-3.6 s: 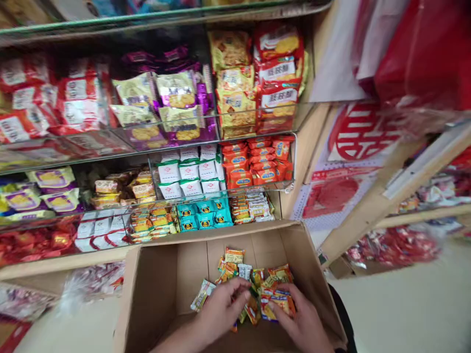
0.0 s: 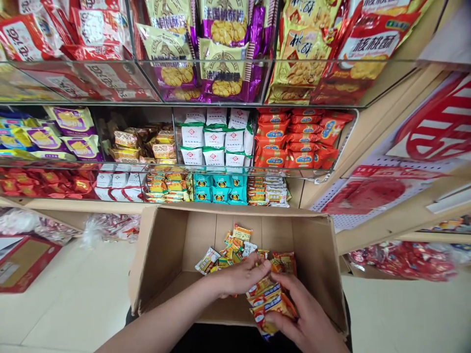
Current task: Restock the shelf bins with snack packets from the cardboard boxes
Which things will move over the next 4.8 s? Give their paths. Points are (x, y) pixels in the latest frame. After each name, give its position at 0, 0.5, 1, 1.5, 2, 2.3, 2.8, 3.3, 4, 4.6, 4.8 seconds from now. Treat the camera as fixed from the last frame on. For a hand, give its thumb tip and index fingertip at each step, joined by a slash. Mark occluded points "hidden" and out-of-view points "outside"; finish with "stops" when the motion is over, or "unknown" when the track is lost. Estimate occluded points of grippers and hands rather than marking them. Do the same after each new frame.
stack of orange and blue snack packets: (269, 304) (266, 312) (303, 316) (297, 296) (293, 295) (290, 292) (290, 292) (288, 293) (290, 287) (286, 289) (286, 290)
white and yellow snack packet: (208, 261) (208, 261) (208, 261) (208, 263) (211, 258) (208, 260) (209, 250) (240, 226) (264, 191) (255, 244) (255, 244)
right hand: (275, 310)/(272, 276) (273, 321)/(273, 284) (299, 321)/(304, 294) (295, 295)/(300, 280) (291, 293)/(296, 280) (289, 291)/(294, 279) (289, 291)/(294, 277) (287, 293)/(292, 279) (288, 292)/(290, 278) stops

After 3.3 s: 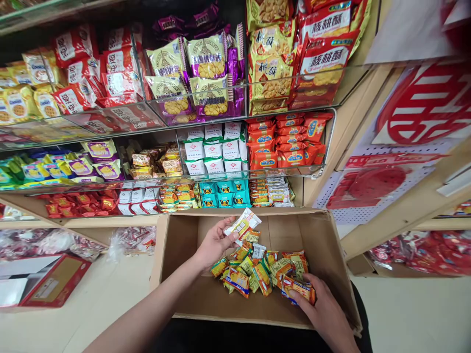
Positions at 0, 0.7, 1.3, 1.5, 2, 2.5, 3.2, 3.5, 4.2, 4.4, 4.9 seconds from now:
stack of orange and blue snack packets: (297, 289) (296, 285) (293, 287) (294, 288) (278, 245) (282, 246) (266, 261) (273, 265) (293, 267) (283, 254) (283, 254)
white and yellow snack packet: (243, 226) (260, 192) (264, 245) stops
pale yellow packet with orange edge: (251, 236) (251, 236) (253, 235) (250, 236) (239, 252) (240, 251) hidden hidden hidden hidden hidden
bunch of yellow and green snack packets: hidden hidden hidden hidden hidden hidden hidden hidden hidden (241, 249) (238, 239)
left hand: (242, 235)/(239, 220) (258, 206)/(258, 193) (251, 235)/(252, 227) (248, 239)/(249, 233) (239, 256)/(235, 253) (243, 262)/(243, 252) (257, 252)/(258, 248) (263, 258)/(261, 247) (232, 254)/(235, 244) (237, 247)/(241, 237) (238, 244)/(235, 243)
right hand: (296, 289)/(302, 276) (297, 288)/(299, 275) (294, 287)/(297, 277) (294, 287)/(297, 276) (278, 245)/(281, 232) (283, 257)/(284, 238) (275, 276)/(267, 260) (282, 283)/(283, 272) (299, 279)/(301, 281) (300, 286)/(296, 282) (291, 270)/(289, 265)

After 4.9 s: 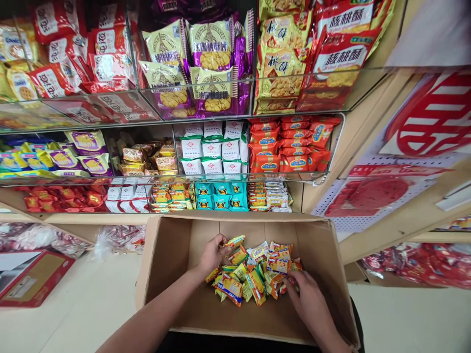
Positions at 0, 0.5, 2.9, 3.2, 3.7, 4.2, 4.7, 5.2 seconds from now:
bunch of yellow and green snack packets: (233, 244) (276, 276) (305, 282) (302, 299) (303, 286) (282, 282) (284, 283) (279, 294)
left hand: (233, 250)/(229, 248) (271, 261)/(266, 262) unknown
right hand: (287, 280)/(285, 274) (293, 266)/(282, 260) (311, 274)/(300, 275) (305, 277)/(301, 288) (312, 269)/(299, 254) (299, 272)/(291, 262) (297, 268)/(294, 270) (288, 258)/(283, 264)

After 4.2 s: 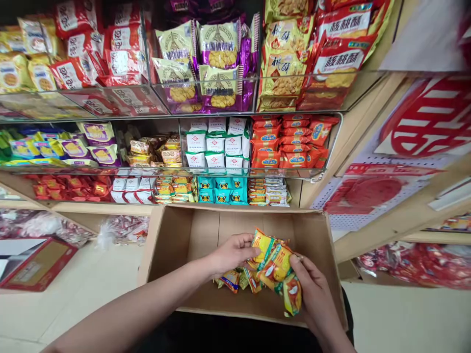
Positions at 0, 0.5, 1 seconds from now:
bunch of yellow and green snack packets: (277, 267) (279, 269) (274, 278)
left hand: (266, 250)/(269, 246) (280, 267)/(278, 252) (286, 266)/(287, 266)
right hand: (293, 259)/(286, 251) (291, 255)/(289, 258) (283, 246)/(279, 253)

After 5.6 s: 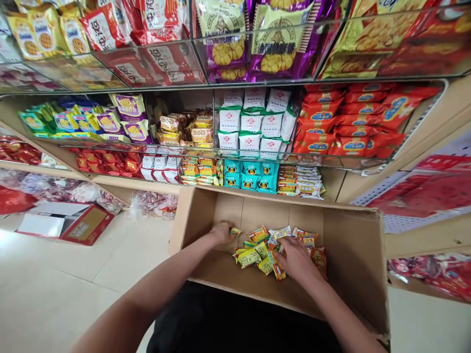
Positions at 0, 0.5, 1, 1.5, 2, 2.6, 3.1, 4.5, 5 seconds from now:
stack of yellow and green snack packets: (234, 232) (269, 243) (280, 246) (305, 253) (289, 250) (289, 250) (301, 254) (292, 169) hidden
left hand: (238, 240)/(236, 233) (259, 226)/(257, 239) (260, 226)/(263, 236) (260, 238)/(259, 232) (280, 237)/(283, 236) (287, 235)/(282, 235) (304, 271)/(299, 246) (294, 172)/(294, 162) unknown
right hand: (275, 252)/(275, 241) (279, 239)/(274, 240) (309, 242)/(300, 252) (322, 249)/(311, 254) (308, 240)/(300, 247) (304, 246)/(298, 242) (309, 260)/(308, 245) (292, 263)/(286, 257) (290, 268)/(284, 262)

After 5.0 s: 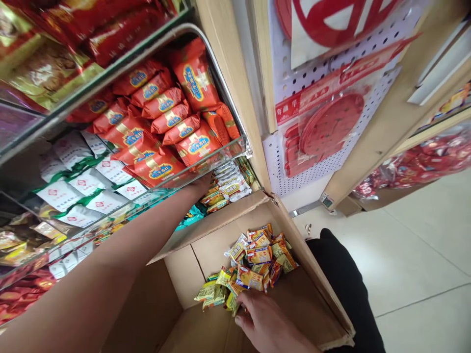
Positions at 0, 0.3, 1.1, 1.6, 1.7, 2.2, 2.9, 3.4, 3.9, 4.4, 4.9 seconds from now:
small stack of yellow and green snack packets: hidden hidden (219, 294) (208, 313) (211, 319) (217, 310) (215, 211) hidden hidden hidden hidden
light yellow snack packet: hidden hidden hidden hidden hidden hidden (213, 298) (213, 298) (213, 298) (213, 298) (224, 285)
right hand: (242, 319)/(237, 311) (243, 317)/(238, 310) (242, 321)/(244, 318) (225, 313)/(229, 290) (217, 311)/(223, 294) (231, 289)/(239, 294) (218, 208)/(219, 200) unknown

